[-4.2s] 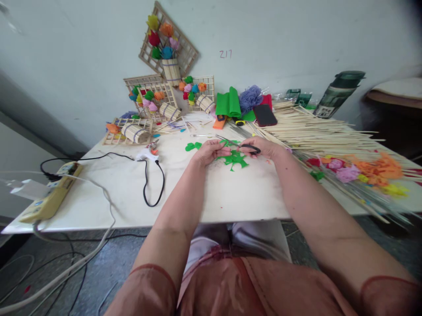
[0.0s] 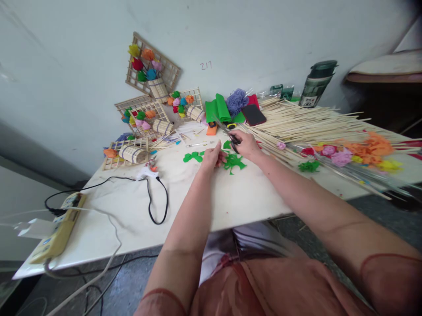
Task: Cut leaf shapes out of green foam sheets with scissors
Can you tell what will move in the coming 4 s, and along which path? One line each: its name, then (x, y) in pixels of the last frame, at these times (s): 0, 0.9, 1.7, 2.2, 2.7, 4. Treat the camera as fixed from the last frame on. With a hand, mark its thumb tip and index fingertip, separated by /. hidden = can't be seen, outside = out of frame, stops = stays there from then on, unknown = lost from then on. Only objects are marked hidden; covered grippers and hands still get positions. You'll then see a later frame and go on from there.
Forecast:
black-handled scissors: (231, 138) (235, 137) (232, 144) (227, 150) stops
green foam piece: (227, 146) (223, 142) (214, 142) stops
left hand: (220, 141)/(226, 155) (226, 146)/(222, 150) (216, 143)/(214, 144) (212, 142)/(210, 142) stops
right hand: (231, 145)/(225, 136) (227, 143)/(231, 137) (223, 144)/(228, 147) (220, 151)/(227, 155) stops

